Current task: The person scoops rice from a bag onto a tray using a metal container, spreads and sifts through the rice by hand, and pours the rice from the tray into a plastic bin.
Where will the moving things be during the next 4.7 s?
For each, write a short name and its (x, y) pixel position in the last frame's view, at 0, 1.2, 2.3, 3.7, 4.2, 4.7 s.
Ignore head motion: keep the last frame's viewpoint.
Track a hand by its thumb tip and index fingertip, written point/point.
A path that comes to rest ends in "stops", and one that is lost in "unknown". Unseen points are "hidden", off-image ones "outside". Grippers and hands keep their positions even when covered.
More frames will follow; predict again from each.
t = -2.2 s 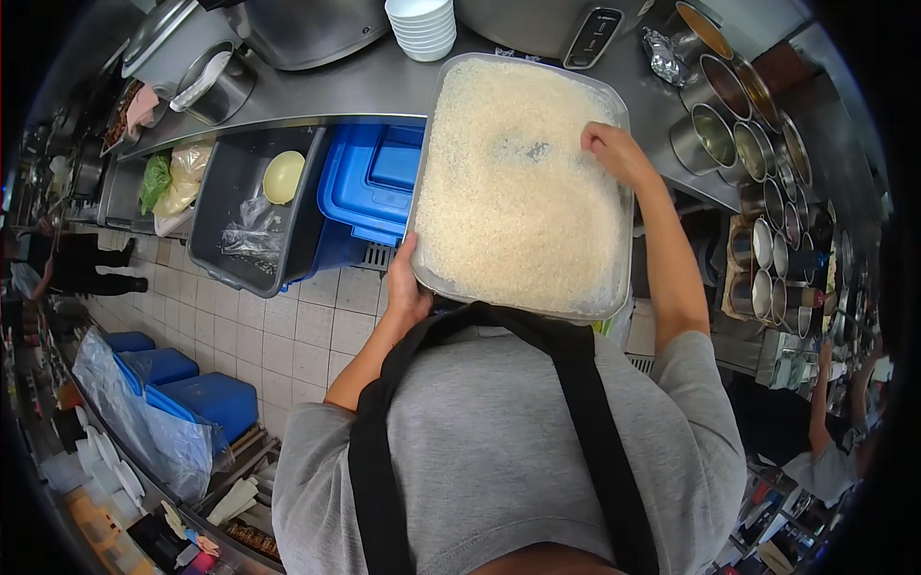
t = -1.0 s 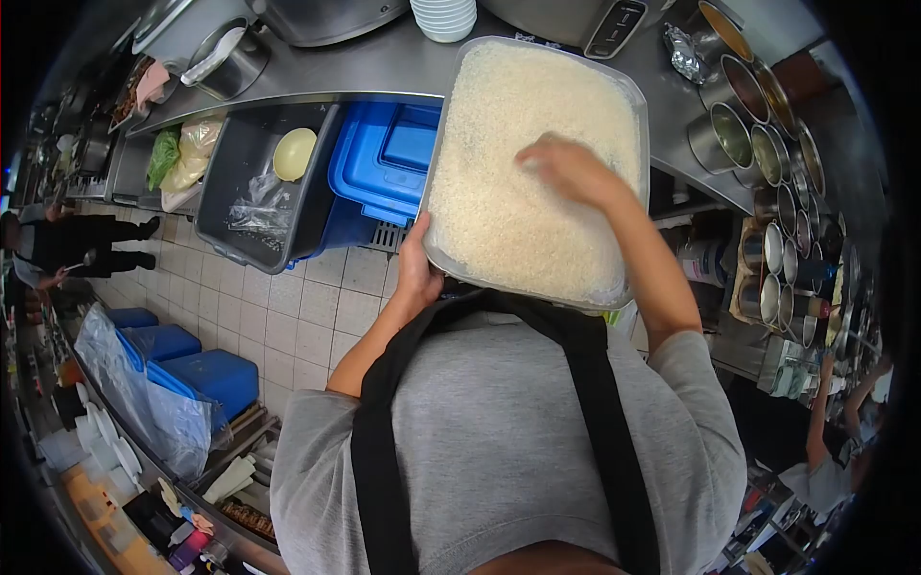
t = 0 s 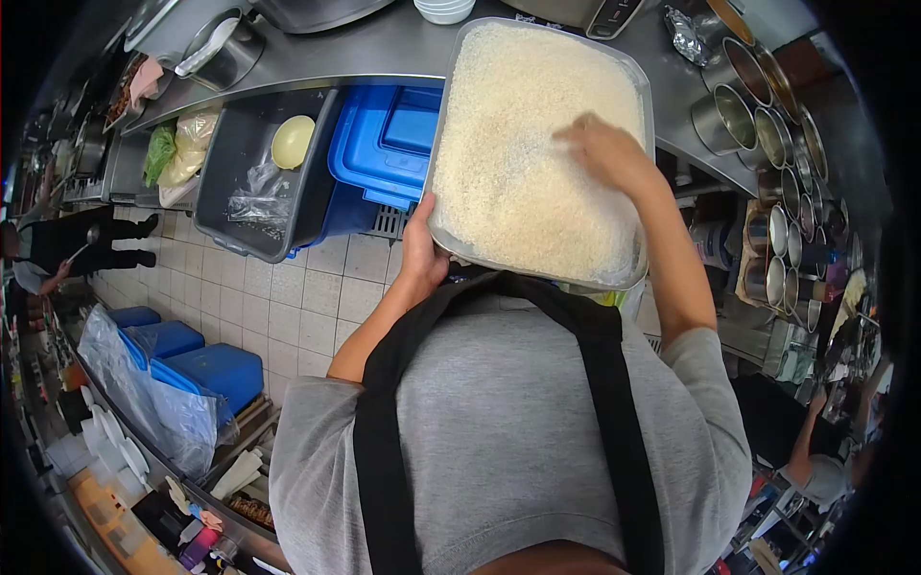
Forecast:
rectangular metal tray: (541, 154) hidden (545, 155) (565, 297) (568, 251) (589, 248)
right hand: (574, 155)/(556, 143) (586, 254)/(573, 252) (640, 218)/(626, 222) (635, 323)/(636, 326) (643, 233)/(646, 234) (669, 218)/(666, 216)

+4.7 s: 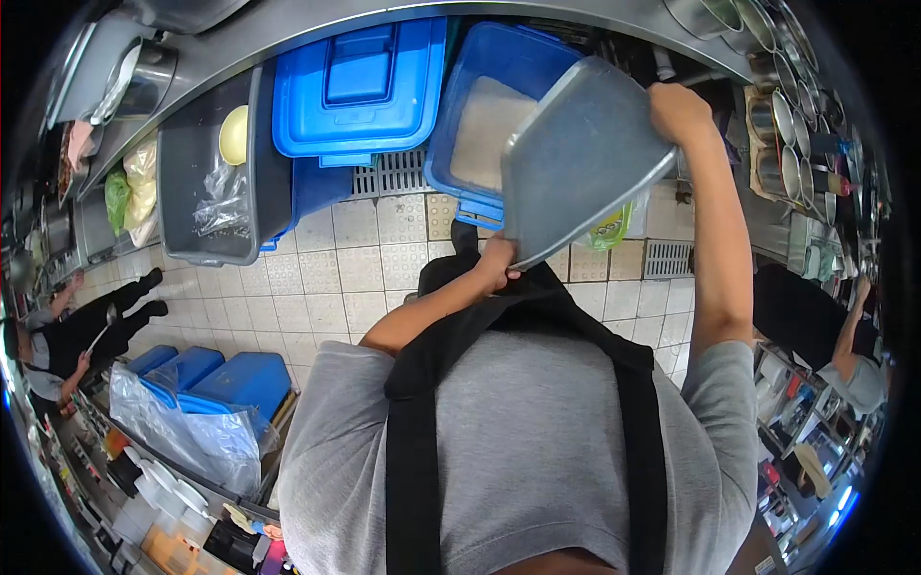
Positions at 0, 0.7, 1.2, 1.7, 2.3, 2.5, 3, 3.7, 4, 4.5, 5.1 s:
rectangular metal tray: (583, 158) (515, 113) (505, 117) (486, 124) (484, 135) (484, 131) (502, 124) (508, 116) (507, 114) (509, 117) (489, 125)
round metal scooping container: hidden (587, 184) (587, 184) (573, 184) (580, 190) (583, 192) (589, 197) (561, 116) (554, 65) (599, 89) hidden
left hand: (514, 249)/(523, 238) (427, 160)/(426, 160) (445, 180)/(437, 178) (428, 188)/(423, 187) (430, 201)/(431, 188) (429, 202)/(429, 189) (443, 180)/(438, 176) (447, 178)/(445, 179) (447, 176)/(445, 177) (448, 177)/(446, 176) (433, 190)/(426, 185)
right hand: (667, 109)/(663, 108) (577, 204)/(577, 186) (586, 200)/(592, 198) (590, 177)/(594, 177) (560, 190)/(570, 185) (572, 188)/(573, 186) (604, 204)/(602, 200) (591, 122)/(589, 92) (576, 89)/(564, 56) (614, 113)/(610, 84) (593, 186)/(594, 177)

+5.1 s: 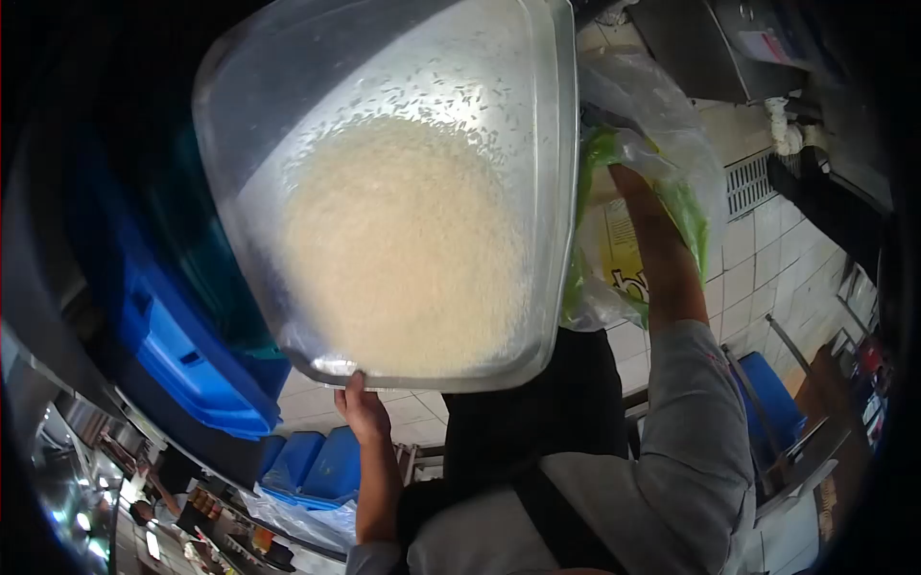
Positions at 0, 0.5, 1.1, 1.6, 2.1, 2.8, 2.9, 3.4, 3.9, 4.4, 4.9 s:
rectangular metal tray: (396, 187) (400, 193) (393, 209) (377, 235) (369, 247) (385, 245) (386, 249) (483, 340) outside (185, 564) outside
round metal scooping container: hidden hidden (626, 233) (604, 283) (174, 484) (617, 318) (602, 276) hidden hidden hidden hidden
left hand: (359, 378)/(350, 368) (360, 381)/(354, 375) (358, 375)/(355, 362) (358, 376)/(364, 366) (332, 375)/(328, 370) (302, 347)/(297, 328) (300, 350)/(300, 330) (381, 447)/(395, 436) outside (217, 566)/(218, 525) outside/(210, 533)
right hand: (621, 164)/(616, 145) (582, 161)/(581, 153) (654, 242)/(647, 230) (668, 316)/(669, 245) (359, 519)/(151, 569) (669, 302)/(679, 270) (638, 278)/(649, 256) (677, 360)/(663, 337) (771, 538)/(763, 498) unknown

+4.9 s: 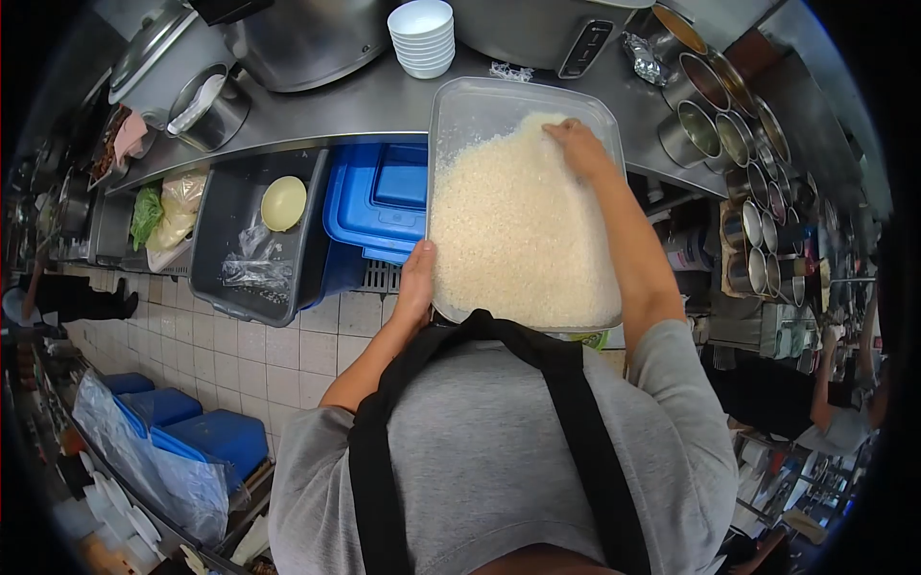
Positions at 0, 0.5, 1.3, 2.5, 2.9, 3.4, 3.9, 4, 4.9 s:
right hand: (564, 143)/(549, 131) (535, 137)/(515, 128) (523, 165)/(515, 161) (516, 194)/(505, 194) (573, 154)/(562, 149) (559, 173)/(550, 170) (532, 216)/(510, 208) (517, 246)/(493, 236) (564, 206)/(558, 202)

